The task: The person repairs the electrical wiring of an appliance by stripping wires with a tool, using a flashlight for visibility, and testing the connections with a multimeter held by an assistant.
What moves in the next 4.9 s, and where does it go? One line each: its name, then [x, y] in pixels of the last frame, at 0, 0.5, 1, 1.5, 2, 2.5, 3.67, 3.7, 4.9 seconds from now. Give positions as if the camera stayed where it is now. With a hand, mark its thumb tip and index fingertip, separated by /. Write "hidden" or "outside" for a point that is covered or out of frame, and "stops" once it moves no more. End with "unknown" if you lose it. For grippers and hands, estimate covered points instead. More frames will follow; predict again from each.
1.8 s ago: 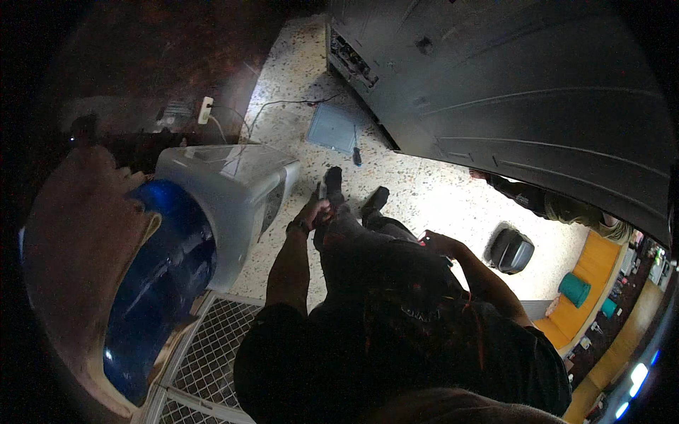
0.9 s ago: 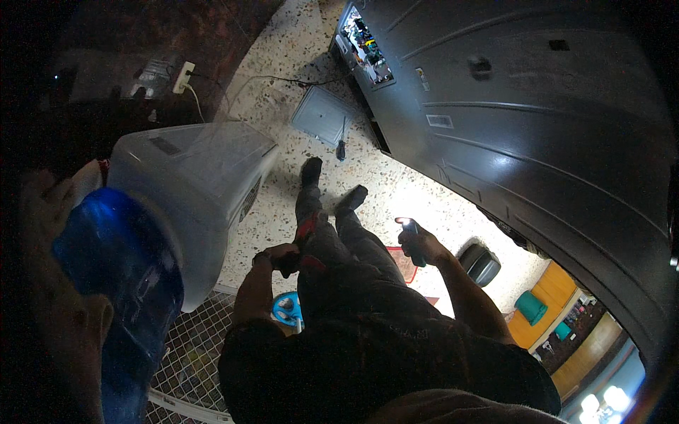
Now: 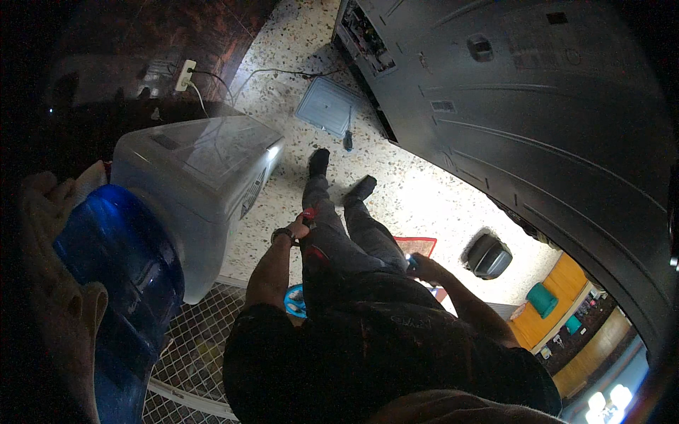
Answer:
teal phone with flashlight: [412, 265] [413, 285] [413, 287] [410, 273] [367, 143] [384, 120] [388, 113] [387, 113] [382, 109]
left hand: [311, 228]/[301, 219] [323, 276]/[318, 268] [329, 285]/[333, 290] [372, 229]/[368, 228] [368, 129]/[370, 128] [372, 87]/[373, 89] [380, 44]/[374, 43] [379, 44]/[373, 43] [362, 47]/[366, 48]
right hand: [407, 274]/[408, 258] [409, 287]/[405, 284] [412, 288]/[406, 286] [405, 272]/[401, 274] [367, 137]/[360, 133] [378, 117]/[376, 106] [379, 116]/[375, 101] [379, 116]/[374, 99] [372, 112]/[369, 101]

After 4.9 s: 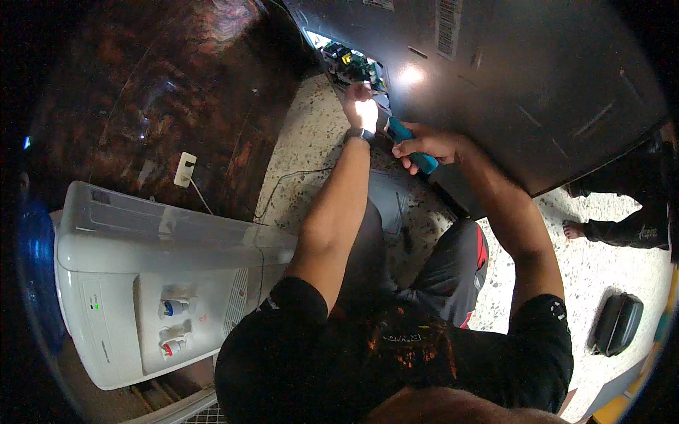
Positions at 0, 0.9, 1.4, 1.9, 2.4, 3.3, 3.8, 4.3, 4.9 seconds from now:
teal phone with flashlight: [411, 145] [433, 234] [446, 262] [437, 253] [436, 255] [437, 247] [421, 230] [434, 225] [467, 240]
wires with white connector: [365, 86] hidden hidden [392, 103] [395, 111] [400, 109] [401, 108] hidden hidden
left hand: [358, 84]/[365, 84] [386, 112]/[392, 106] [388, 115]/[387, 100] [388, 112]/[392, 105] [391, 118]/[396, 110] [399, 113]/[403, 109] [401, 116]/[403, 108] [400, 110]/[406, 108] [374, 100]/[384, 97]
right hand: [395, 153]/[390, 143] [423, 231]/[416, 215] [448, 242]/[432, 257] [449, 224]/[417, 230] [442, 229]/[418, 238] [447, 218]/[417, 227] [435, 199]/[401, 208] [449, 197]/[419, 201] [476, 223]/[459, 217]

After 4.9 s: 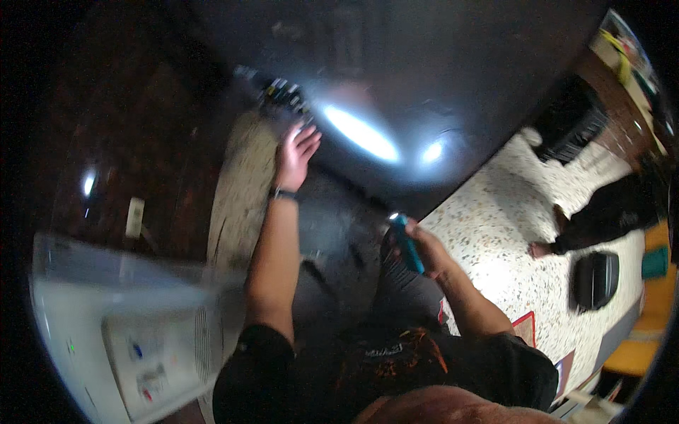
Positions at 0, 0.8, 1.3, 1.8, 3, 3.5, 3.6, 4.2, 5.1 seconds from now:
teal phone with flashlight: [406, 244] [491, 193] [587, 147] [606, 150] [601, 196] [614, 215] [604, 205] [583, 165] hidden
red and black clamp multimeter: hidden hidden hidden hidden hidden [582, 137] [563, 149] [449, 209] [336, 177]
wires with white connector: hidden [299, 136] [302, 122] hidden hidden hidden hidden hidden hidden
left hand: [293, 128]/[304, 124] [296, 135]/[312, 133] [291, 125]/[307, 122] [287, 112]/[287, 107] [582, 184]/[580, 169] [602, 208]/[605, 193] [589, 204]/[592, 185] [556, 149]/[565, 139] [335, 178]/[336, 164]
right hand: [410, 225]/[394, 224] [500, 211]/[493, 176] [609, 161]/[603, 119] [613, 170]/[623, 132] [613, 176]/[617, 142] [624, 179]/[607, 143] [603, 182]/[586, 150] [451, 231]/[437, 218] [352, 164]/[337, 164]

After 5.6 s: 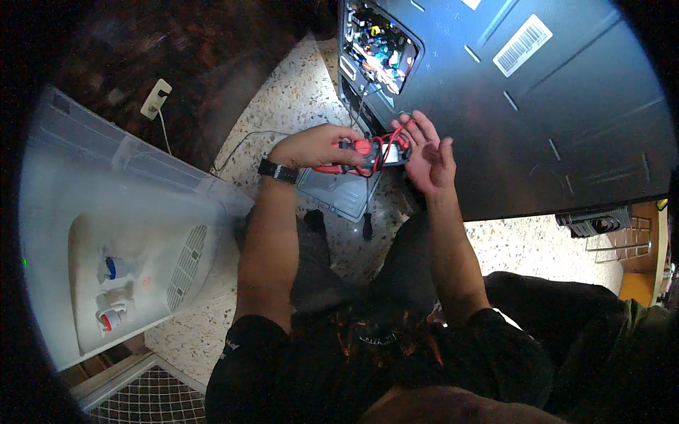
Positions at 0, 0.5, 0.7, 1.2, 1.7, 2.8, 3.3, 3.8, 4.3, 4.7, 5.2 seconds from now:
red and black clamp multimeter: [363, 152] [349, 185] [331, 133] [350, 122] [347, 85] [353, 118] [357, 120] [376, 101] [382, 92] [384, 90] [388, 90]
red test probe with lead: hidden [524, 154] [542, 144] [558, 255] [503, 319] [391, 211] [370, 202] [372, 167] [370, 156] [370, 155] [380, 171]
black test probe with lead: hidden [551, 129] [574, 222] [588, 284] [564, 296] [422, 228] [412, 182] [404, 147] [405, 151] [405, 154] [406, 158]
left hand: [359, 163]/[365, 149] [332, 187]/[343, 160] [321, 138]/[326, 117] [335, 118]/[346, 106] [337, 83]/[340, 82] [360, 114]/[352, 97] [359, 101]/[369, 96] [371, 84]/[396, 92] [379, 83]/[396, 85] [379, 78]/[398, 86] [379, 93]/[386, 92]
right hand: [451, 138]/[418, 114] [544, 192]/[556, 183] [570, 218]/[589, 191] [587, 266]/[592, 246] [537, 282]/[540, 261] [399, 217]/[401, 214] [376, 150]/[367, 160] [391, 127]/[382, 131] [391, 120]/[382, 124] [390, 120]/[383, 120] [394, 142]/[387, 139]

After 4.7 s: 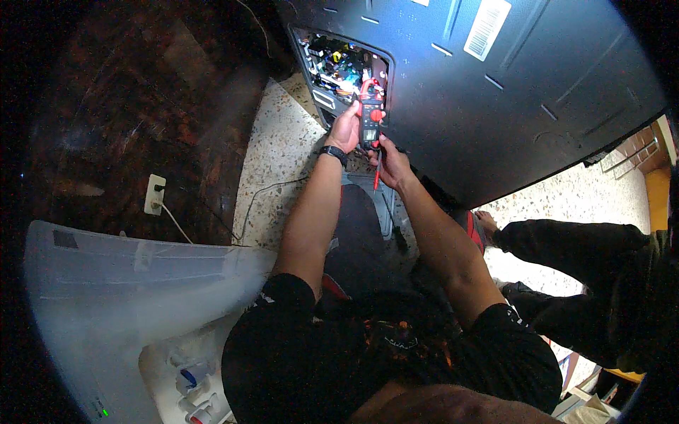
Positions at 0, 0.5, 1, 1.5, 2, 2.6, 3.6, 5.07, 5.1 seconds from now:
red test probe with lead: [378, 175] [392, 186] [414, 199] [428, 227] [439, 217] [423, 217] [454, 140] [400, 117] [400, 117]
black test probe with lead: [409, 161] [411, 164] [430, 201] [404, 196] [350, 141] [376, 180] [387, 129] [378, 123] [378, 123]
left hand: [357, 100]/[376, 99] [362, 113]/[367, 109] [372, 159]/[372, 153] [405, 179]/[409, 179] [341, 125]/[348, 123] [359, 163]/[369, 160] [391, 109]/[396, 105] [380, 110]/[387, 102] [380, 112]/[387, 103]
right hand: [383, 136]/[376, 138] [394, 154]/[387, 153] [415, 197]/[411, 191] [404, 195]/[397, 191] [444, 201]/[433, 176] [422, 196]/[417, 197] [443, 143]/[448, 133] [392, 106]/[392, 101] [391, 107]/[392, 102]

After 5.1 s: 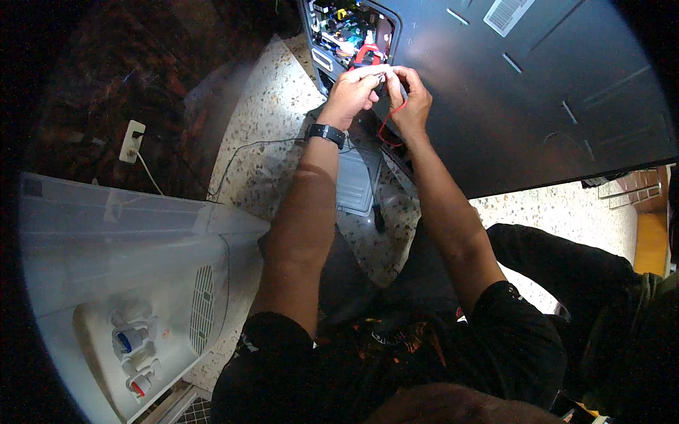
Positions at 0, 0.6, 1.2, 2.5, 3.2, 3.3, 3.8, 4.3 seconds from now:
red test probe with lead: [401, 88] [405, 94] [410, 88] [417, 94] [402, 110] [400, 110] [396, 102] [410, 97]
black test probe with lead: [376, 90] [376, 92] [385, 85] [398, 81] [396, 82] [395, 87] [393, 80] [406, 86]
wires with white connector: [387, 69] [391, 78] [396, 67] [411, 62] [410, 62] [412, 61] [412, 63] [422, 69]
left hand: [380, 78]/[389, 71] [381, 87]/[390, 78] [389, 74]/[396, 68] [404, 68]/[409, 63] [404, 66]/[407, 65] [407, 66]/[409, 65] [396, 67]/[409, 66] [416, 80]/[413, 65]
right hand: [393, 76]/[395, 70] [395, 83]/[396, 76] [403, 72]/[402, 68] [409, 80]/[415, 67] [395, 105]/[394, 90] [390, 110]/[390, 91] [392, 105]/[383, 84] [402, 107]/[397, 93]

